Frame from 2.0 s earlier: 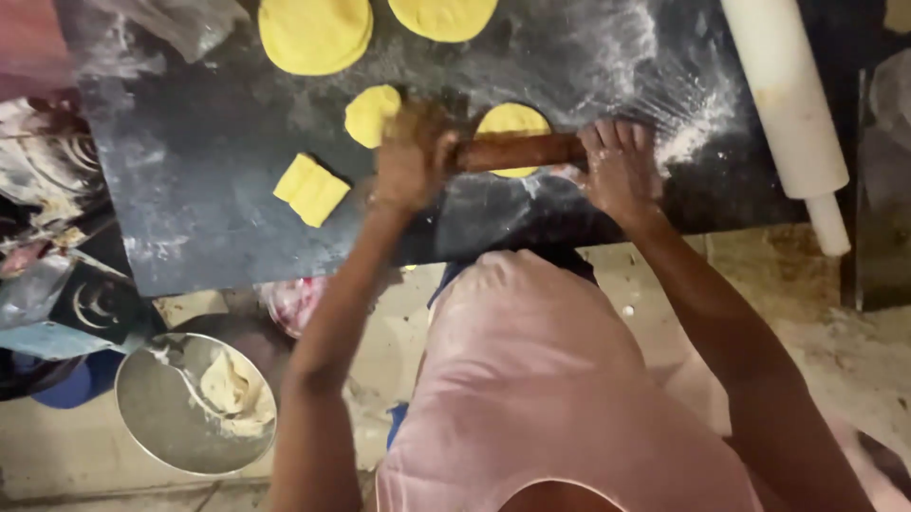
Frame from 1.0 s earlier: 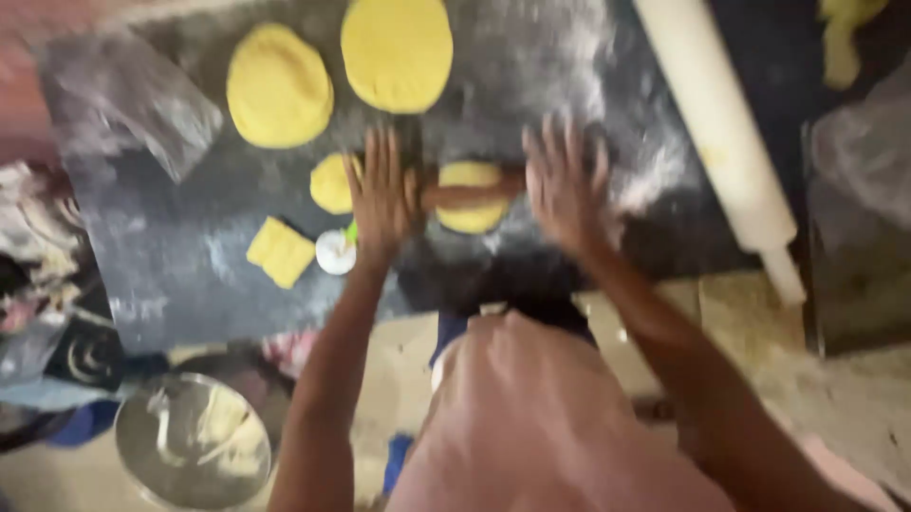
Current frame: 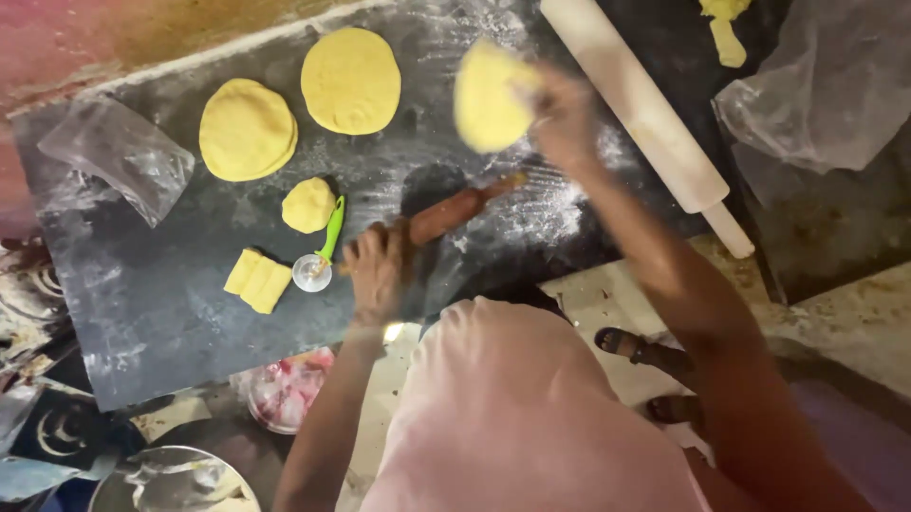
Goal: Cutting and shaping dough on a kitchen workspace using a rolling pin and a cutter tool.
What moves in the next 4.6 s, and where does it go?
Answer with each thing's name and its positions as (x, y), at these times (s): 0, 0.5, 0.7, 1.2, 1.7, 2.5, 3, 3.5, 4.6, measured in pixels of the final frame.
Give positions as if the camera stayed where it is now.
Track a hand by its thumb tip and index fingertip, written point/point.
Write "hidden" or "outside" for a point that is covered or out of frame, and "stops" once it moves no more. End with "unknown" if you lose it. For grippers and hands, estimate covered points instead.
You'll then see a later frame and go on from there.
brown wooden rolling pin: (434, 222) (408, 212) (398, 213) (470, 195) (468, 208) (455, 281) (446, 282) (445, 181) (462, 294)
flat yellow dough round: (494, 97) (540, 182) (506, 195) (459, 190) (459, 190) (467, 235) (448, 205) (448, 205) (458, 201)
left hand: (405, 250)/(397, 216) (417, 256)/(370, 220) (412, 247)/(378, 223) (458, 202)/(435, 176) (460, 203)/(406, 156) (431, 296)/(406, 248) (432, 300)/(412, 266) (418, 163)/(390, 130) (434, 328)/(439, 288)
right hand: (516, 95)/(512, 85) (550, 194)/(542, 182) (524, 176)/(519, 163) (495, 150)/(490, 139) (501, 169)/(496, 157) (485, 234)/(474, 217) (488, 214)/(496, 187) (483, 140)/(486, 114) (466, 164)/(472, 149)

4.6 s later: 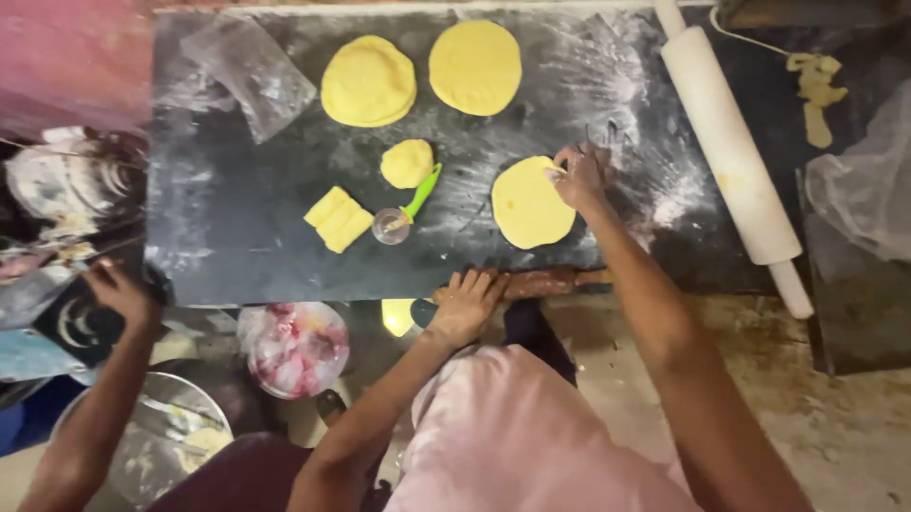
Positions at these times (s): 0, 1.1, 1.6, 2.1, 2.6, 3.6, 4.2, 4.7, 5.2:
brown wooden rolling pin: (524, 284) (536, 183) (531, 247) (507, 295) (499, 291) (531, 188) (521, 267) (532, 270) (521, 269)
flat yellow dough round: (534, 202) (530, 203) (530, 203) (515, 212) (520, 209) (520, 209) (509, 189) (535, 177) (554, 169)
left hand: (487, 312)/(504, 273) (520, 142)/(499, 129) (505, 272)/(488, 237) (467, 315)/(460, 285) (469, 299)/(462, 277) (512, 175)/(485, 145) (471, 289)/(479, 252) (50, 219)/outside (490, 296)/(473, 248)
right hand: (550, 170)/(560, 158) (581, 152)/(583, 152) (581, 242)/(581, 237) (524, 185)/(531, 177) (564, 218)/(578, 186) (587, 166)/(585, 156) (537, 150)/(549, 128) (576, 160)/(582, 145) (565, 247)/(567, 236)

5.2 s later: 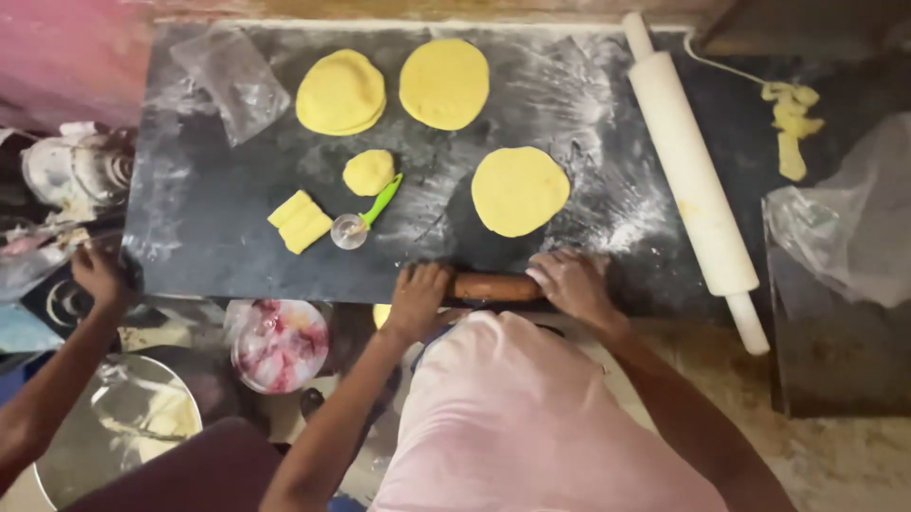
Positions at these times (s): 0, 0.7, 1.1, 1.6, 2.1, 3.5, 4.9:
brown wooden rolling pin: (492, 287) (536, 172) (543, 229) (529, 272) (526, 291) (528, 280) (527, 229)
flat yellow dough round: (520, 191) (520, 191) (520, 191) (534, 221) (534, 210) (517, 230) (517, 230)
left hand: (458, 311)/(446, 263) (510, 149)/(488, 119) (518, 247)/(493, 200) (492, 295)/(487, 259) (489, 298)/(483, 266) (493, 295)/(477, 253) (489, 213)/(476, 201)
right hand: (534, 270)/(539, 260) (588, 146)/(592, 134) (596, 222)/(601, 200) (548, 203)/(563, 188) (556, 190)/(565, 178) (581, 300)/(580, 283) (579, 199)/(582, 197)

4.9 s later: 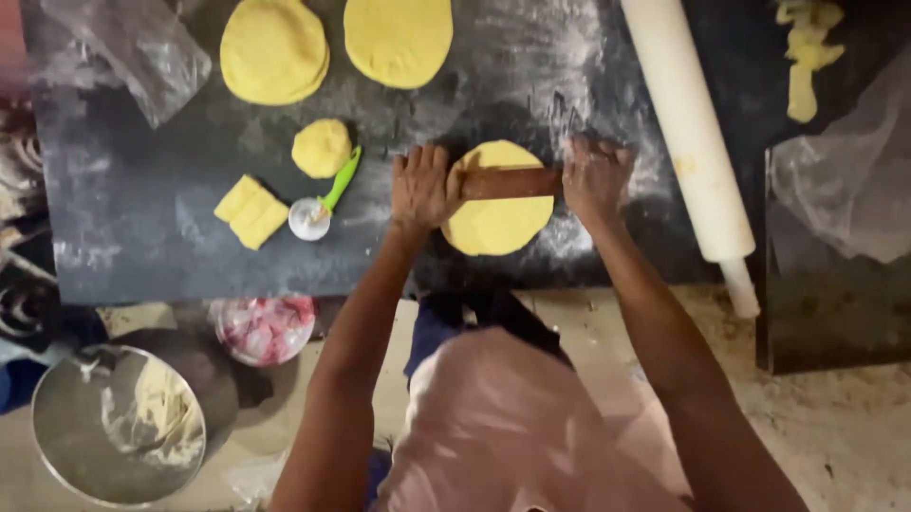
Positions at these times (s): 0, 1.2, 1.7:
brown wooden rolling pin: (507, 183) (485, 182) (503, 177)
left hand: (462, 171)/(445, 156) (449, 201)/(426, 190) (457, 182)/(434, 160)
right hand: (565, 145)/(568, 141) (537, 147)/(542, 141) (562, 134)/(566, 122)

